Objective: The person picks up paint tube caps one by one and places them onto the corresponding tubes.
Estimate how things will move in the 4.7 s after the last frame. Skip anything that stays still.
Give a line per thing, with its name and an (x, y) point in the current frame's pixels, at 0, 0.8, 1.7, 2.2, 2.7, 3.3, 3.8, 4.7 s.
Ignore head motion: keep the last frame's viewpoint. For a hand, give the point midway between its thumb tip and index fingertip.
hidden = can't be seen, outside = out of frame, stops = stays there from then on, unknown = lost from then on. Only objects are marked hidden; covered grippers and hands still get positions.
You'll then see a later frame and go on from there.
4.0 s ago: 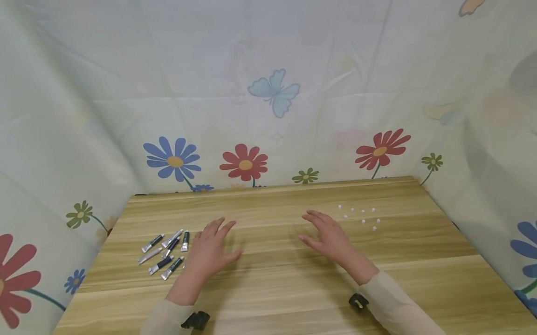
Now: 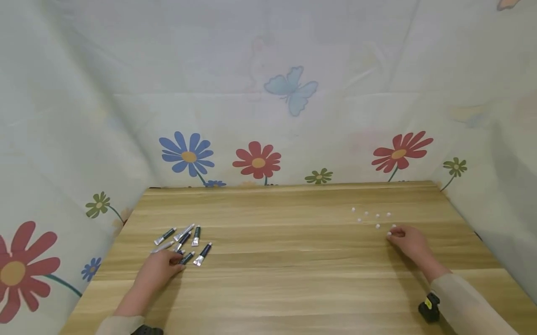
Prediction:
dark green paint tube: (185, 260) (187, 259) (196, 242) (217, 235) (239, 232) (266, 234) (278, 235) (287, 237)
small white tube cap: (388, 234) (390, 233) (383, 218) (365, 215) (344, 215) (323, 223) (308, 226) (298, 231)
left hand: (181, 261) (182, 260) (193, 244) (213, 236) (235, 231) (261, 234) (273, 236) (280, 237)
right hand: (380, 231) (382, 232) (374, 218) (356, 214) (335, 215) (315, 221) (300, 224) (291, 229)

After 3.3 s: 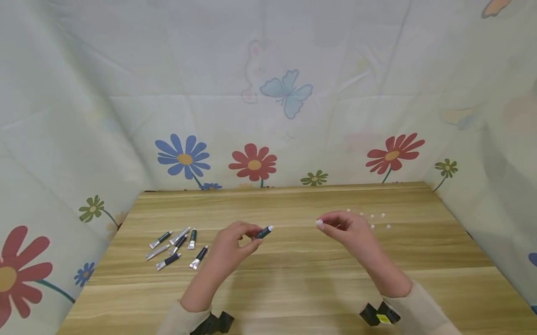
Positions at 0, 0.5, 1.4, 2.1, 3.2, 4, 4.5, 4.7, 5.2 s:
dark green paint tube: (263, 234) (275, 234) (283, 236) (285, 238) (286, 238) (286, 240) stops
small white tube cap: (319, 222) (304, 225) (295, 231) stops
left hand: (258, 235) (269, 236) (277, 238) (280, 239) (281, 241) stops
right hand: (311, 221) (296, 224) (288, 229) stops

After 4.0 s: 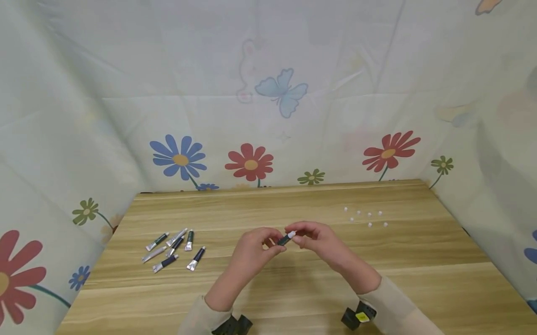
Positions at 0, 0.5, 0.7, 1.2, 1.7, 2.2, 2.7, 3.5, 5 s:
dark green paint tube: (284, 240) (284, 241) (283, 241) (286, 242) (287, 238) (283, 228) (289, 218) (299, 203) (300, 204)
small white tube cap: (291, 234) (291, 234) (291, 235) (292, 234) (293, 230) (286, 220) (290, 209) (298, 193) (298, 195)
left hand: (278, 242) (278, 243) (278, 244) (280, 244) (280, 240) (278, 231) (284, 222) (294, 206) (295, 206)
right hand: (283, 232) (283, 232) (282, 233) (284, 232) (285, 229) (298, 229) (322, 231) (360, 229) (380, 224)

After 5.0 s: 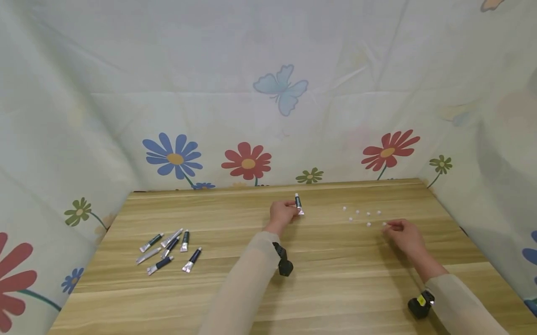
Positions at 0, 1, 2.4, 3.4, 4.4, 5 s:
small white tube cap: (384, 223) (385, 223) (370, 224) (369, 224) (365, 214) (354, 222)
left hand: (293, 206) (293, 206) (293, 209) (294, 210) (278, 204) (215, 234)
right hand: (379, 224) (380, 222) (367, 224) (362, 224) (355, 212) (343, 222)

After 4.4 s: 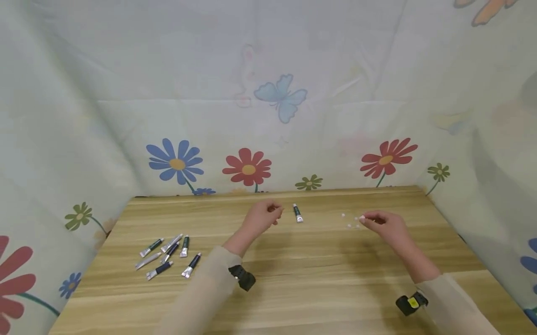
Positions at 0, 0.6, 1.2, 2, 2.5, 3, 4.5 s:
dark blue paint tube: (192, 265) (192, 265) (192, 265) (194, 263) (195, 253) (216, 238) (273, 234)
small white tube cap: (362, 218) (350, 227) (334, 240) (313, 247) (306, 246) (302, 237) (296, 224)
left hand: (277, 208) (214, 238) (191, 259) (192, 264) (192, 254) (215, 241) (270, 234)
right hand: (354, 217) (341, 226) (326, 238) (306, 247) (298, 245) (295, 237) (288, 224)

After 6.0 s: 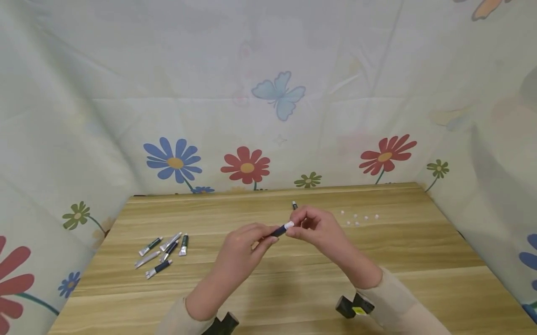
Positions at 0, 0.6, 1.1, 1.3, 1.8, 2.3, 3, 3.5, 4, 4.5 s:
dark blue paint tube: (278, 232) (278, 215) (276, 212) (275, 211) (277, 211) (271, 204) (270, 202) (269, 205) (270, 209) (271, 211)
small white tube cap: (289, 224) (288, 209) (285, 205) (285, 205) (286, 204) (273, 194) (269, 191) (267, 195) (268, 198) (269, 201)
left hand: (274, 233) (273, 218) (271, 214) (271, 214) (273, 213) (267, 207) (265, 202) (265, 205) (265, 209) (266, 211)
right hand: (281, 226) (277, 207) (277, 204) (278, 205) (277, 204) (293, 203) (329, 207) (353, 212) (371, 215) (374, 217)

